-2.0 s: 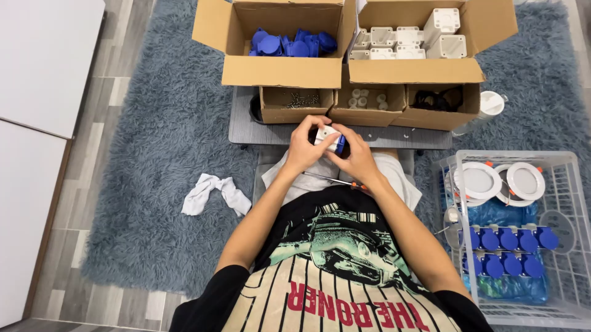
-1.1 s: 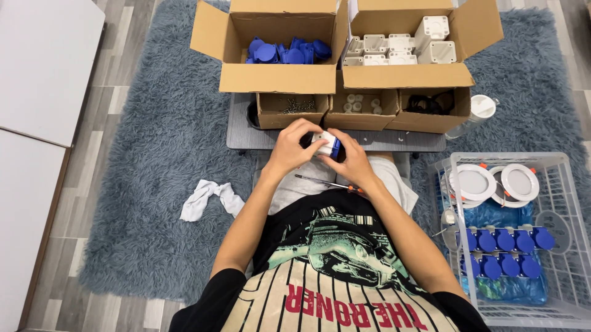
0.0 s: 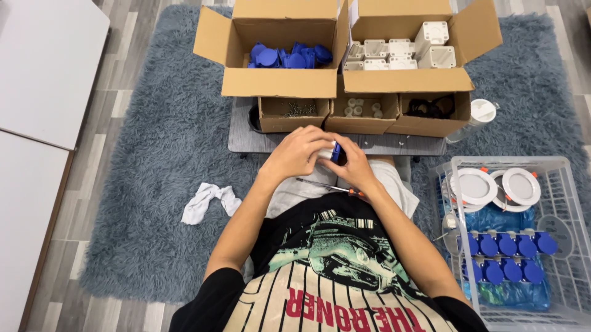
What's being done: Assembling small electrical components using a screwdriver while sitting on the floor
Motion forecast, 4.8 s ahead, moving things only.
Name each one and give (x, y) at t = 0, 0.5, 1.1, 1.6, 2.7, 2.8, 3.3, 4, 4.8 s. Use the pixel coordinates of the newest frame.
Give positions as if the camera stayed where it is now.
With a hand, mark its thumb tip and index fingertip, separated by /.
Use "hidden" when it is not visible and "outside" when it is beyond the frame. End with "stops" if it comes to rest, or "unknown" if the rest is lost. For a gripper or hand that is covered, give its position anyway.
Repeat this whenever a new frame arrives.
orange-handled screwdriver: (340, 189) (340, 189) (340, 189) (340, 189) (345, 187) (356, 184) (386, 168) stops
left hand: (318, 147)/(329, 148) (329, 142)/(326, 135) (314, 145)/(327, 146) (351, 121)/(356, 118) (332, 156)/(327, 141) (331, 155)/(327, 142) (331, 157)/(327, 143) (331, 155)/(328, 143) (327, 158)/(327, 144)
right hand: (319, 162)/(328, 135) (319, 162)/(328, 134) (319, 162)/(327, 135) (319, 158)/(330, 137) (363, 197)/(363, 187) (377, 190)/(377, 181) (421, 174)/(416, 169) (402, 180)/(407, 171) (409, 170)/(402, 165)

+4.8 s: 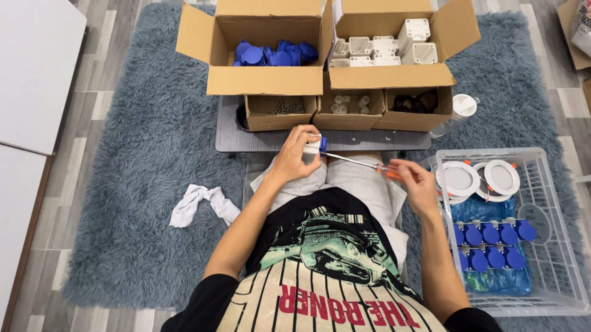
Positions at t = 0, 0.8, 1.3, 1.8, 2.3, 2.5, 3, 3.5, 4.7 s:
right hand: (399, 164)/(392, 160) (396, 169)/(398, 160) (393, 169)/(398, 156) (392, 168)/(397, 155) (390, 173)/(399, 154) (402, 161)/(395, 160) (400, 161)/(393, 161) (403, 162)/(395, 160) (396, 170)/(398, 161)

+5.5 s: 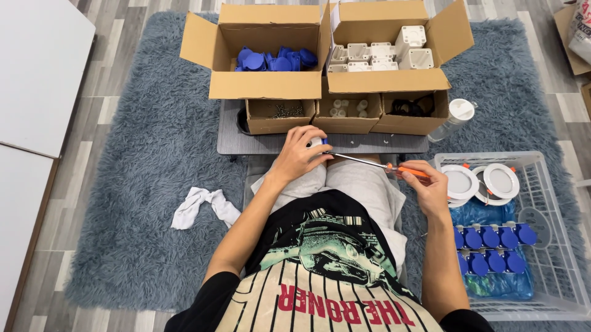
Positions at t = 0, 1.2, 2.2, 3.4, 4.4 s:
orange-handled screwdriver: (380, 166) (385, 155) (375, 164) (374, 162) (372, 168)
left hand: (332, 155)/(330, 148) (320, 160)/(319, 130) (325, 165)/(323, 148) (323, 153)/(322, 147) (323, 150)/(320, 146)
right hand: (403, 173)/(404, 165) (413, 166)/(414, 155) (407, 166)/(404, 161) (398, 167)/(399, 159) (404, 160)/(389, 167)

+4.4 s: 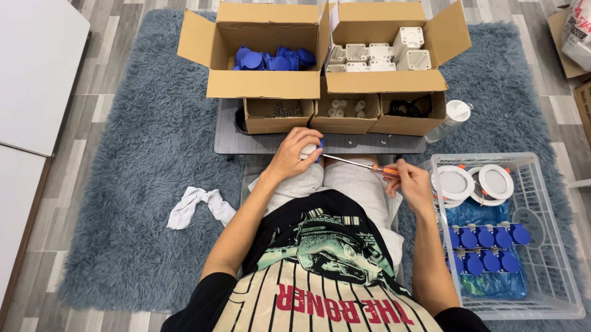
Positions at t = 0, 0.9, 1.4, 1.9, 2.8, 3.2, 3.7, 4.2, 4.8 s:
right hand: (402, 160)/(387, 167) (390, 171)/(395, 162) (396, 164)/(397, 156) (396, 164)/(389, 161) (388, 171)/(395, 158) (391, 162)/(393, 156) (395, 161)/(395, 157) (398, 158)/(394, 157) (400, 163)/(395, 159)

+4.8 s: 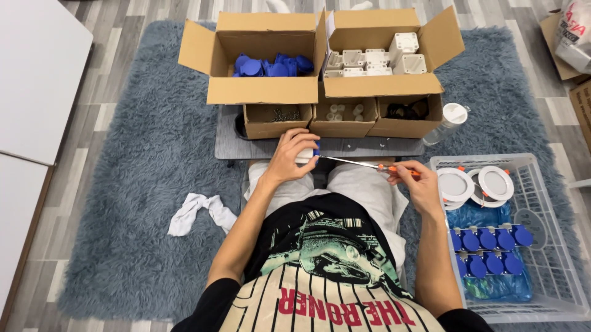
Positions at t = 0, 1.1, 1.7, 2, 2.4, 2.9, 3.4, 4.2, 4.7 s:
orange-handled screwdriver: (373, 166) (386, 153) (375, 160) (373, 165) (371, 166) (370, 166) stops
left hand: (317, 157)/(318, 149) (315, 158)/(313, 137) (317, 160)/(318, 142) (319, 160)/(317, 153) stops
right hand: (399, 166)/(395, 163) (417, 166)/(414, 155) (412, 162)/(406, 158) (407, 164)/(402, 160) (403, 165)/(398, 160) (401, 165)/(393, 163) (402, 166)/(394, 163) (381, 176)/(386, 163) (384, 173)/(386, 162)

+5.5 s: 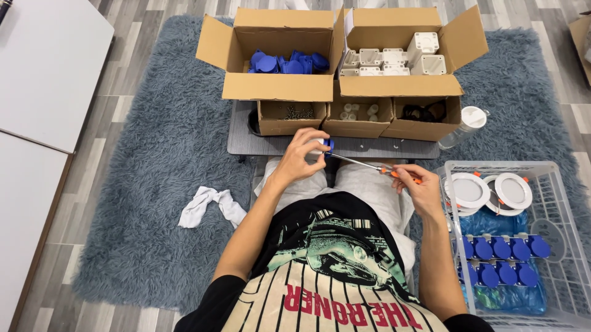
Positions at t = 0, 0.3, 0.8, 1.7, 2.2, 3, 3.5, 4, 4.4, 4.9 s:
left hand: (323, 157)/(328, 151) (328, 155)/(327, 151) (324, 156)/(328, 150) (321, 157)/(328, 150) (321, 156)/(328, 149) (324, 156)/(328, 149) (328, 149)/(331, 146) (300, 122)/(301, 124) (323, 156)/(322, 135) (322, 160)/(325, 140)
right hand: (399, 169)/(395, 165) (399, 173)/(400, 167) (398, 172)/(399, 167) (399, 171)/(399, 165) (404, 162)/(395, 170) (399, 170)/(396, 165) (408, 169)/(404, 165) (406, 171)/(400, 168) (407, 172)/(404, 164) (419, 165)/(412, 160)

